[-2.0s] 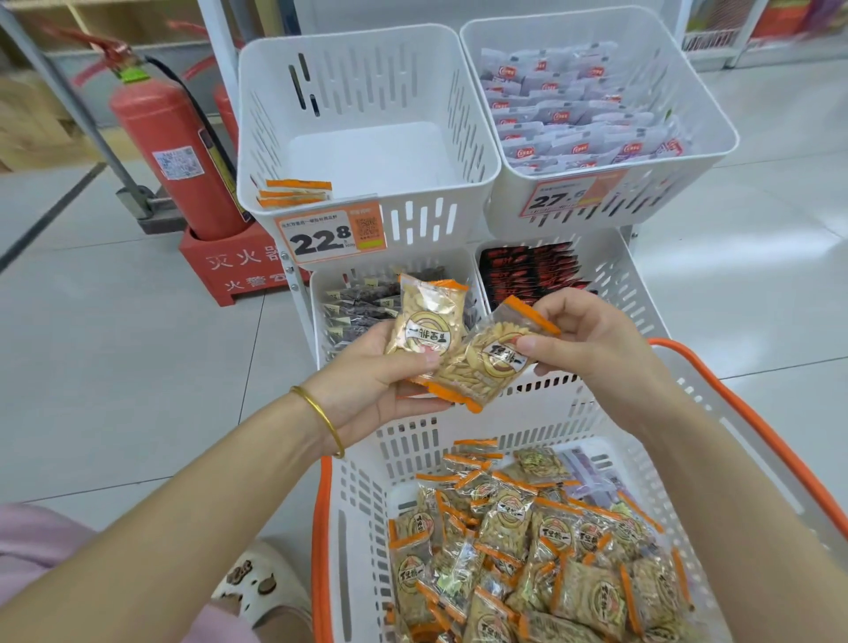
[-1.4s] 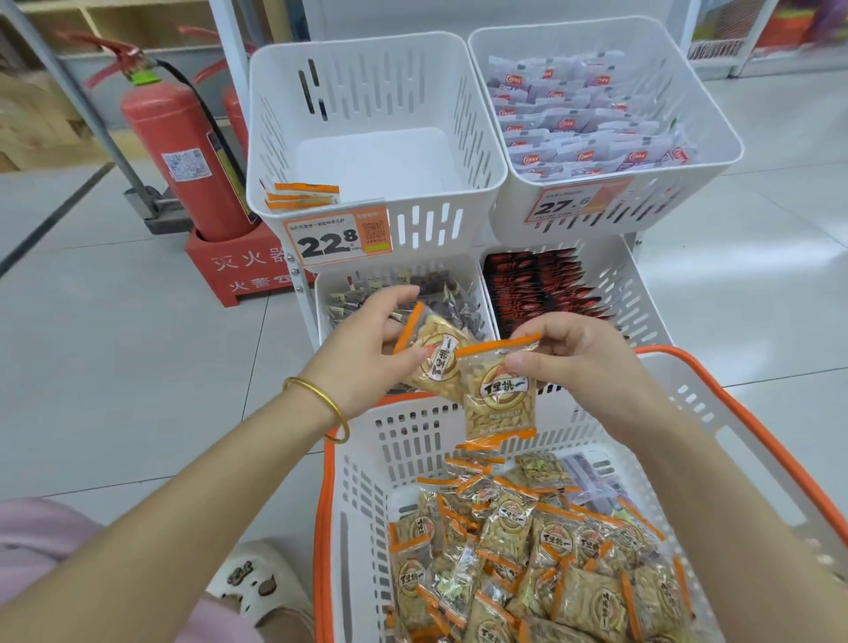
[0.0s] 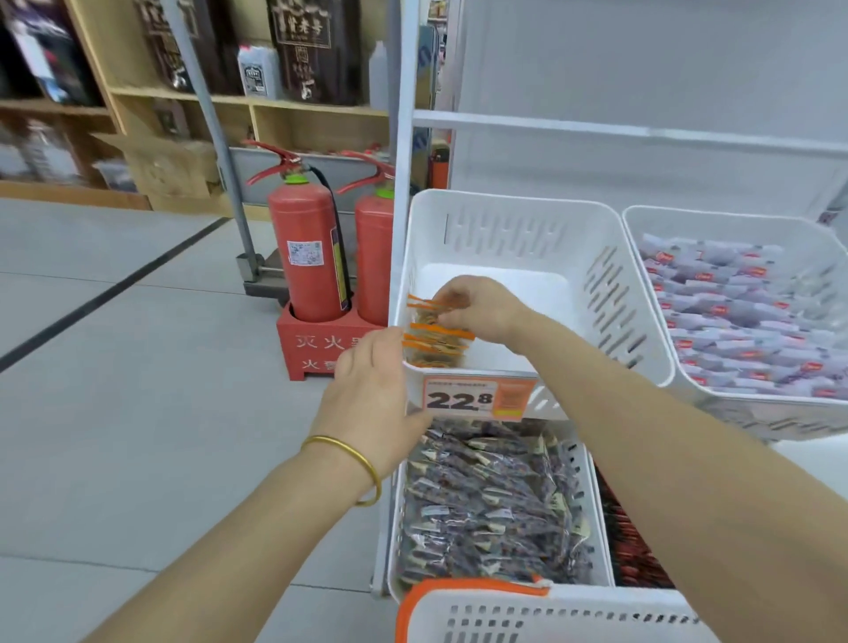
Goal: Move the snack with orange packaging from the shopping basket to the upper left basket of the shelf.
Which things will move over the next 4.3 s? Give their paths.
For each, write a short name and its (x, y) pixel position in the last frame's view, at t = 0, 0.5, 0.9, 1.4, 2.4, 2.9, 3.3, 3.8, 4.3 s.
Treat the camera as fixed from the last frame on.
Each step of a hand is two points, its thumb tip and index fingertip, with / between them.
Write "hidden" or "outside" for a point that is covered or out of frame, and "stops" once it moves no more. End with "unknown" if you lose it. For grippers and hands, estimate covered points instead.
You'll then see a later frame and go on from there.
pair of orange-edged snack packets: (437, 326) (455, 325) (455, 325) (455, 325) (455, 325) (455, 325) (455, 325) hidden hidden
pair of orange-edged snack packets: hidden hidden hidden outside outside (607, 521) (525, 333) (508, 360) (489, 351)
left hand: (435, 398)/(405, 314) (465, 453)/(456, 385) outside outside (580, 632)/outside (608, 563)/(583, 488) (459, 407)/(447, 330) (459, 403)/(454, 330) (446, 403)/(439, 334)
right hand: (445, 324)/(433, 308) (535, 349)/(505, 300) outside outside outside (611, 518)/(587, 453) (534, 332)/(527, 306) (503, 353)/(495, 373) (468, 343)/(463, 310)

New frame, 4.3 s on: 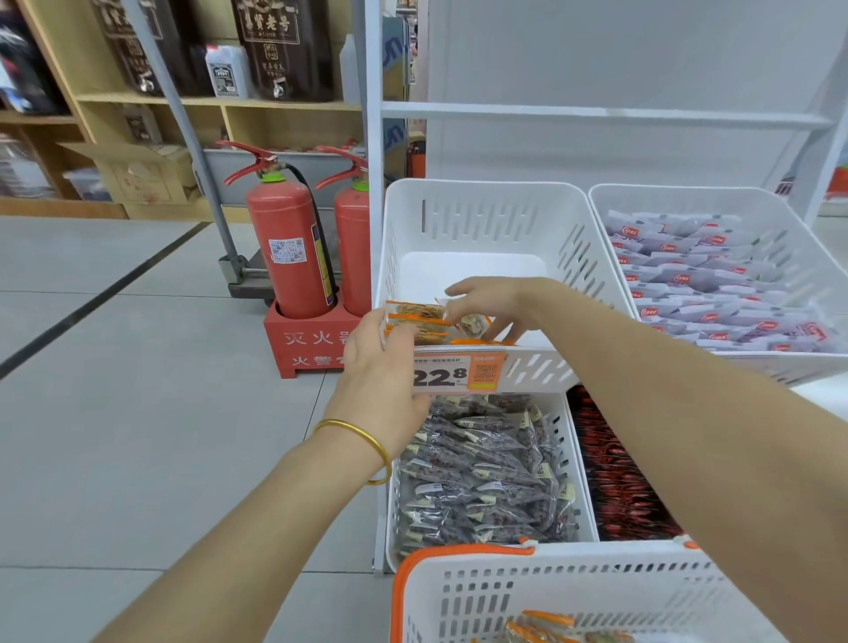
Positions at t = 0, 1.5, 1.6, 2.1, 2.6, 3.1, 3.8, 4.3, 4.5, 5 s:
pair of orange-edged snack packets: (469, 330) (489, 336) (489, 336) (489, 336) (489, 336) (489, 336) hidden hidden hidden hidden
pair of orange-edged snack packets: hidden hidden outside outside (601, 639) (603, 607) (549, 313) (471, 326) (473, 326) (481, 324)
left hand: (429, 379)/(418, 315) outside/(512, 599) outside/(517, 603) outside/(546, 583) outside/(579, 622) (569, 563)/(570, 574) (518, 393)/(475, 321) (453, 400)/(431, 306) (453, 401)/(433, 306) (558, 628)/(563, 546)
right hand: (448, 324)/(443, 294) outside/(575, 623) outside/(575, 616) (580, 635)/(581, 640) (634, 594)/(638, 599) (638, 550)/(650, 562) (552, 305)/(558, 276) (490, 317)/(461, 313) (488, 318)/(455, 313) (645, 590)/(623, 568)

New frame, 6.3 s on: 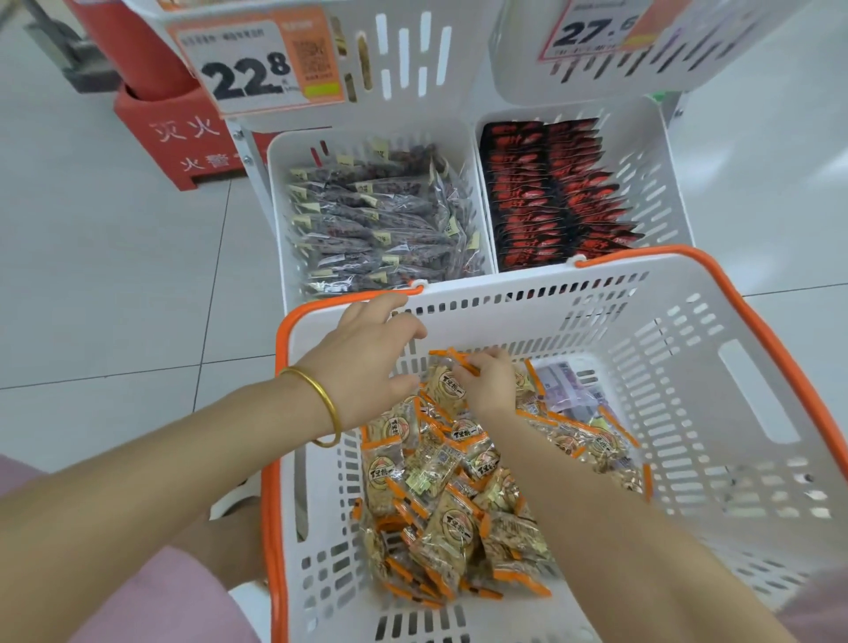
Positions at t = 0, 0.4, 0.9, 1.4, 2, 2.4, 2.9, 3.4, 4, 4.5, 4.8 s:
pair of orange-edged snack packets: (449, 384) (460, 371) (430, 311) (329, 70) outside outside stops
pair of orange-edged snack packets: hidden hidden hidden hidden hidden hidden hidden (557, 439) (496, 378) (457, 365) (446, 343)
left hand: (421, 367)/(430, 324) (422, 344)/(417, 301) (400, 272)/(412, 297) (364, 132)/(322, 31) (241, 43)/outside (225, 44)/outside (427, 335)/(432, 274) (476, 399)/(480, 339) (469, 368)/(448, 318) (412, 312)/(394, 341) (471, 362)/(426, 291)
right hand: (456, 364)/(460, 366) (466, 345)/(463, 354) (458, 280)/(462, 276) (319, 62)/(305, 12) outside outside (540, 341)/(529, 334) (543, 425)/(554, 409) (503, 340)/(511, 347) (472, 306)/(486, 309) (424, 277)/(436, 276)

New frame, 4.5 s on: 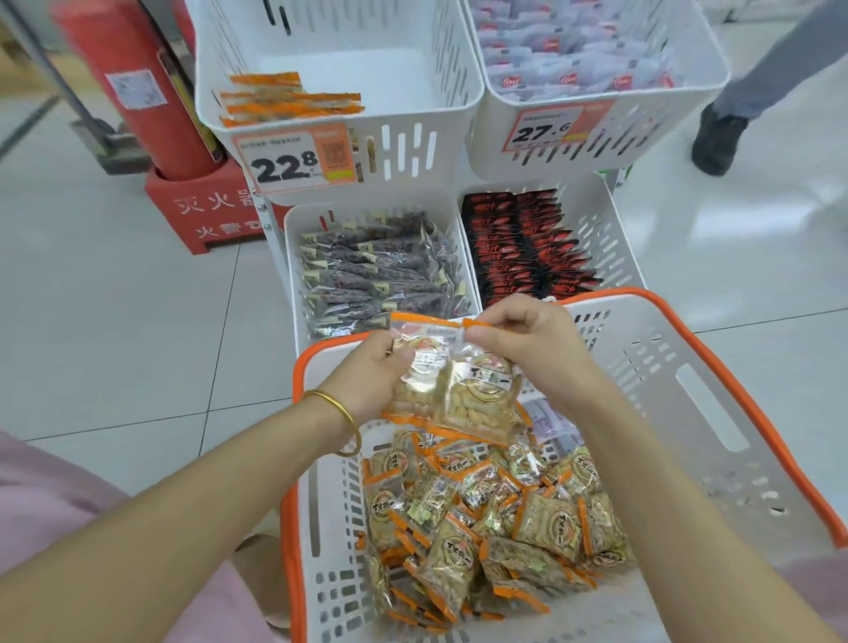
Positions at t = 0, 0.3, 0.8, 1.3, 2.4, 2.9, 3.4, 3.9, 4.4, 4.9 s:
pair of orange-edged snack packets: (453, 381) (445, 361) (340, 39) (333, 85) hidden hidden hidden (326, 77) stops
pair of orange-edged snack packets: hidden hidden hidden hidden (517, 451) (541, 506) (504, 416) (474, 368) (469, 345) (446, 306)
left hand: (414, 343)/(400, 366) (464, 378)/(424, 326) (323, 138)/(270, 42) (281, 154)/(242, 66) (429, 412)/(441, 366) (463, 410)/(474, 369) (452, 407)/(453, 355) (432, 363)/(439, 352) (436, 310)/(460, 329) (422, 290)/(443, 292)
right hand: (462, 333)/(474, 334) (424, 311)/(434, 308) (344, 26)/outside (329, 87)/(321, 66) (530, 460)/(516, 453) (527, 519)/(530, 484) (502, 398)/(518, 382) (503, 336)/(507, 335) (513, 315)/(497, 298) (484, 323)/(491, 313)

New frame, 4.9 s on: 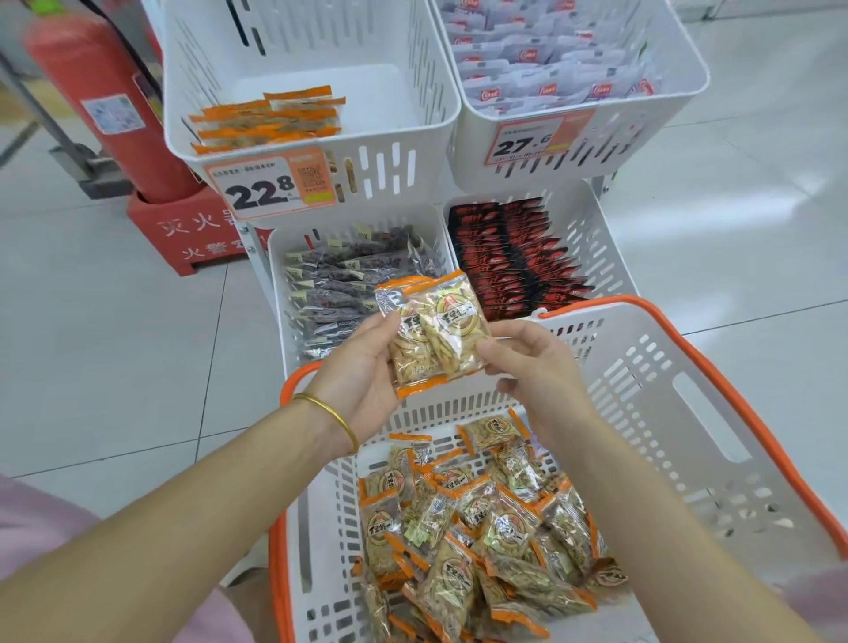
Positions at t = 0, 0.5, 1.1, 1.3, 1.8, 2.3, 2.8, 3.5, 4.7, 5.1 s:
pair of orange-edged snack packets: (432, 330) (407, 262) (233, 29) (242, 79) (230, 87) stops
pair of orange-edged snack packets: hidden hidden hidden hidden hidden hidden (570, 478) (546, 481) (465, 381) (463, 344)
left hand: (406, 315)/(429, 314) (409, 288)/(406, 240) (284, 213)/(225, 132) (280, 232)/(224, 139) (268, 179)/(204, 76) (345, 310)/(343, 250) (483, 458)/(492, 403) (480, 463)/(489, 412) (445, 345)/(467, 356) (496, 370)/(469, 341)
right hand: (473, 344)/(479, 333) (419, 258)/(434, 188) (244, 47)/outside (250, 90)/(245, 60) (244, 80)/(233, 61) (432, 228)/(396, 186) (563, 504)/(576, 443) (548, 493)/(554, 468) (467, 340)/(485, 346) (448, 287)/(461, 272)

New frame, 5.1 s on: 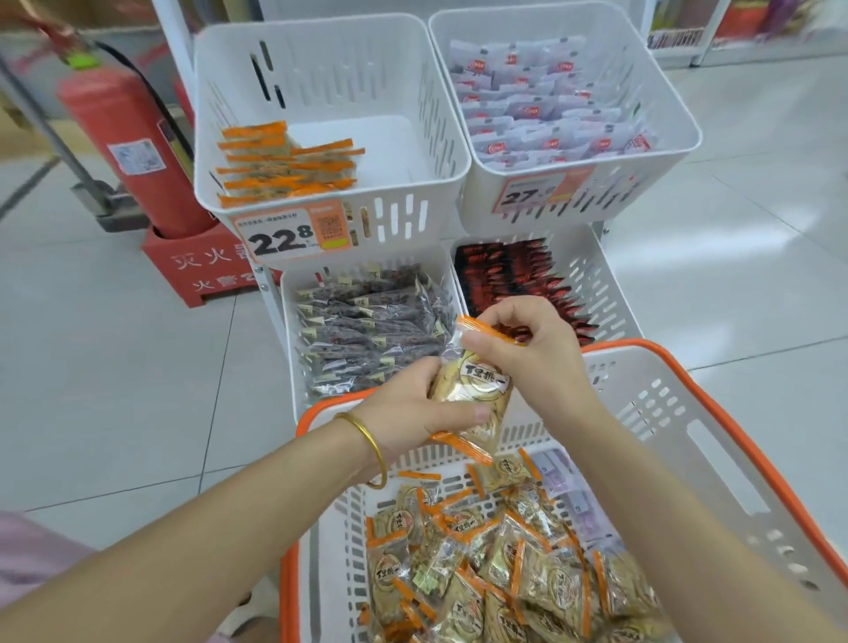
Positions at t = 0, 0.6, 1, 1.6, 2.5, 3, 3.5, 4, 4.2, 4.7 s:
pair of orange-edged snack packets: (474, 387) (337, 57) (313, 127) stops
pair of orange-edged snack packets: hidden hidden hidden hidden (528, 510) (512, 523) (490, 451) (465, 398) (449, 391) (442, 371)
left hand: (509, 416)/(480, 383) (298, 175)/(263, 143) (299, 198)/(265, 164) (307, 199)/(278, 164) (481, 507)/(482, 458) (478, 509)/(481, 464) (454, 462)/(439, 457) (418, 399)/(417, 386) (430, 391)/(431, 382) (461, 393)/(445, 353)
right hand: (460, 331)/(473, 317) (347, 67)/(341, 22) (323, 127)/(311, 118) (343, 116)/(322, 61) (531, 582)/(515, 499) (500, 549)/(506, 495) (501, 419)/(508, 410) (529, 404)/(527, 381) (493, 408)/(501, 406) (467, 381)/(489, 361)

